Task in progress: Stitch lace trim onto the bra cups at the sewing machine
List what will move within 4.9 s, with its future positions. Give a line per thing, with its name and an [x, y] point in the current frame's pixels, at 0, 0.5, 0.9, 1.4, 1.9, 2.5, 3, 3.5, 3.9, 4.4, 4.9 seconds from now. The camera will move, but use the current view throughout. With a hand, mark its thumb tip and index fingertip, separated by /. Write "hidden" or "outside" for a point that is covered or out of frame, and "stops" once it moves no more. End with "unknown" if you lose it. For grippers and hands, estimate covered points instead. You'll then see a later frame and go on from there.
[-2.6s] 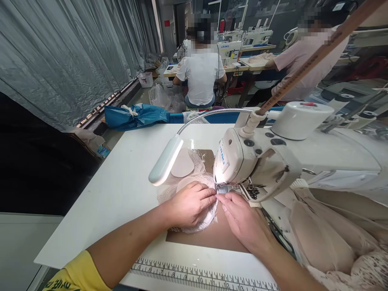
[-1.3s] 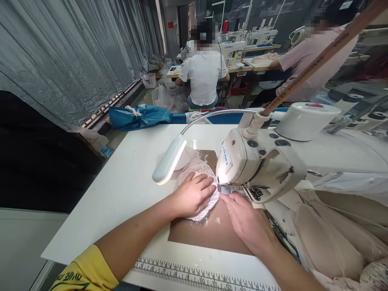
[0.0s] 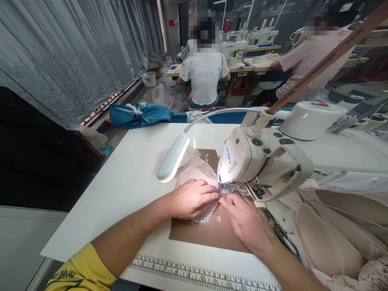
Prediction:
pale pink bra cup with lace trim: [199, 188] [199, 188] [200, 187] [200, 186] [200, 185] [199, 185] [199, 184] [199, 180] [198, 178] [197, 176] [196, 175]
left hand: [211, 205]/[221, 198] [210, 213]/[220, 199] [210, 208]/[219, 196] [210, 213]/[218, 208] [209, 220]/[216, 215] [212, 212]/[220, 203] [214, 205]/[220, 195] [214, 203]/[221, 196] [213, 201]/[221, 197] [209, 196]/[220, 191] [208, 194]/[216, 186]
right hand: [233, 207]/[218, 199] [237, 209]/[219, 198] [236, 206]/[221, 193] [233, 221]/[215, 214] [234, 220]/[217, 215] [233, 221]/[218, 217] [234, 219]/[220, 215] [235, 209]/[221, 200] [236, 206]/[221, 196] [235, 205]/[219, 194] [233, 204]/[219, 194]

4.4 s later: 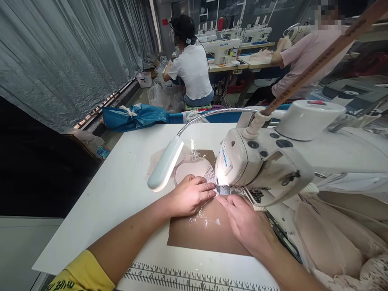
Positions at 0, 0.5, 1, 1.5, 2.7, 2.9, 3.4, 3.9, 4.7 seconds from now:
pale pink bra cup with lace trim: [195, 178] [193, 178] [192, 188] [198, 210] [196, 201] [194, 198] [192, 189] [189, 179] [197, 219]
left hand: [207, 199]/[218, 193] [206, 196]/[214, 188] [203, 208]/[203, 205] unknown
right hand: [234, 207]/[218, 196] [232, 206]/[217, 196] [234, 209]/[221, 200] [233, 211]/[219, 201] [235, 220]/[221, 216] [233, 218]/[219, 209] [233, 215]/[218, 206] [227, 209]/[216, 198] [273, 220]/[265, 219]

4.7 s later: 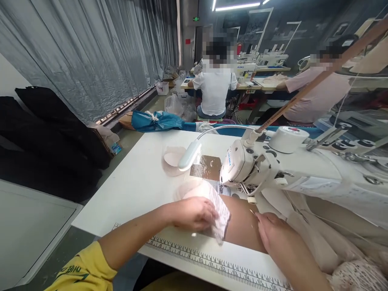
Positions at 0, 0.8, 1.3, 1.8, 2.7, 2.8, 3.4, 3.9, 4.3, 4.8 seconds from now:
pale pink bra cup with lace trim: [203, 206] [204, 221] [205, 229] [206, 236] [211, 246] [213, 246] [231, 246] [244, 259] stops
pale pink bra cup with lace trim: [174, 159] [174, 159] [174, 159] [174, 159] [174, 159] [184, 179] [189, 194] [195, 215] [195, 223] [195, 223]
black thread snips: hidden hidden [224, 207] [229, 203] [226, 217] [231, 219] [229, 236] [218, 201] stops
left hand: [209, 224]/[217, 227] [211, 200]/[209, 197] [214, 209]/[217, 207] [218, 214]/[221, 213] [196, 206]/[198, 198] [186, 196]/[186, 188] [192, 187]/[191, 183] [199, 199]/[197, 197] [203, 202]/[200, 199] [207, 201]/[209, 201]
right hand: [266, 221]/[260, 221] [236, 210]/[226, 201] [219, 207]/[216, 205] [220, 205]/[218, 201] [215, 214]/[212, 218] [221, 215]/[218, 219] [235, 237]/[227, 243] [210, 203]/[207, 201] [207, 199]/[209, 202] [219, 198]/[213, 194]

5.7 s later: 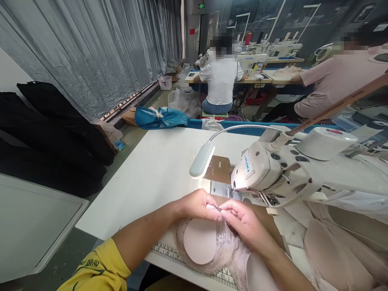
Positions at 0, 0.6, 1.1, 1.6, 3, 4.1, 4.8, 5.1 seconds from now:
pale pink bra cup with lace trim: [256, 273] [256, 273] [256, 273] [256, 273] [256, 273] [257, 259] [191, 157] [193, 152]
pale pink bra cup with lace trim: [203, 240] [216, 224] [222, 219] [220, 211] [213, 189] [204, 199] [155, 161] [154, 155]
black thread snips: [222, 209] [247, 215] [244, 217] [242, 218] [239, 214] [279, 258] hidden hidden
left hand: [225, 221]/[215, 220] [207, 196]/[203, 194] [219, 193]/[223, 191] [223, 214]/[231, 195] [224, 201]/[231, 199] [204, 200]/[211, 194] [160, 168]/[159, 161] [163, 167]/[161, 159]
right hand: [222, 210]/[220, 214] [239, 211]/[237, 212] [243, 218]/[231, 206] [242, 220]/[231, 211] [239, 217]/[229, 202] [266, 247]/[266, 252] [197, 182]/[188, 177] unknown

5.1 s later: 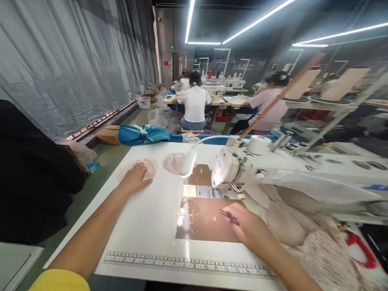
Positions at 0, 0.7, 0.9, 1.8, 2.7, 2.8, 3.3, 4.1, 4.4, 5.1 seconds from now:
black thread snips: hidden [295, 258] [308, 231] hidden [275, 226] stops
beige bra cup with lace edge: hidden hidden hidden [155, 223] [137, 218] stops
beige lace-covered bra cup: hidden [289, 273] [296, 290] [184, 285] outside [219, 288] outside outside outside outside
left hand: [152, 179]/[149, 173] [288, 230]/[281, 237] [306, 250]/[301, 256] [191, 261]/[193, 219] [217, 261]/[217, 240] [204, 242]/[206, 225] [193, 258]/[193, 214] outside/[223, 237] outside [235, 282]/[228, 259]

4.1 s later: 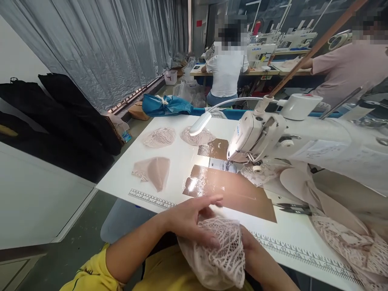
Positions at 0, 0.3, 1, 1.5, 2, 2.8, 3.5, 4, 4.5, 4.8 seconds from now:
beige lace-covered bra cup: [217, 252] [218, 242] [222, 237] [224, 227] [233, 201] [216, 229] [218, 229] [219, 216] [209, 172] [210, 176]
left hand: [218, 251]/[225, 198] [204, 246]/[213, 236] [225, 228]/[223, 212] [209, 197]/[215, 206] [217, 233]/[210, 234] [215, 226]/[215, 216] [224, 217]/[219, 214] [215, 187]/[208, 192] [237, 179]/[230, 186] [231, 196]/[219, 200]
right hand: [215, 246]/[206, 240] [233, 235]/[221, 212] [230, 233]/[216, 234] [244, 220]/[240, 228] [251, 201]/[250, 202] [222, 214]/[225, 225] [225, 210]/[229, 220] [238, 198]/[235, 201] [239, 181]/[229, 180] [235, 187]/[228, 189]

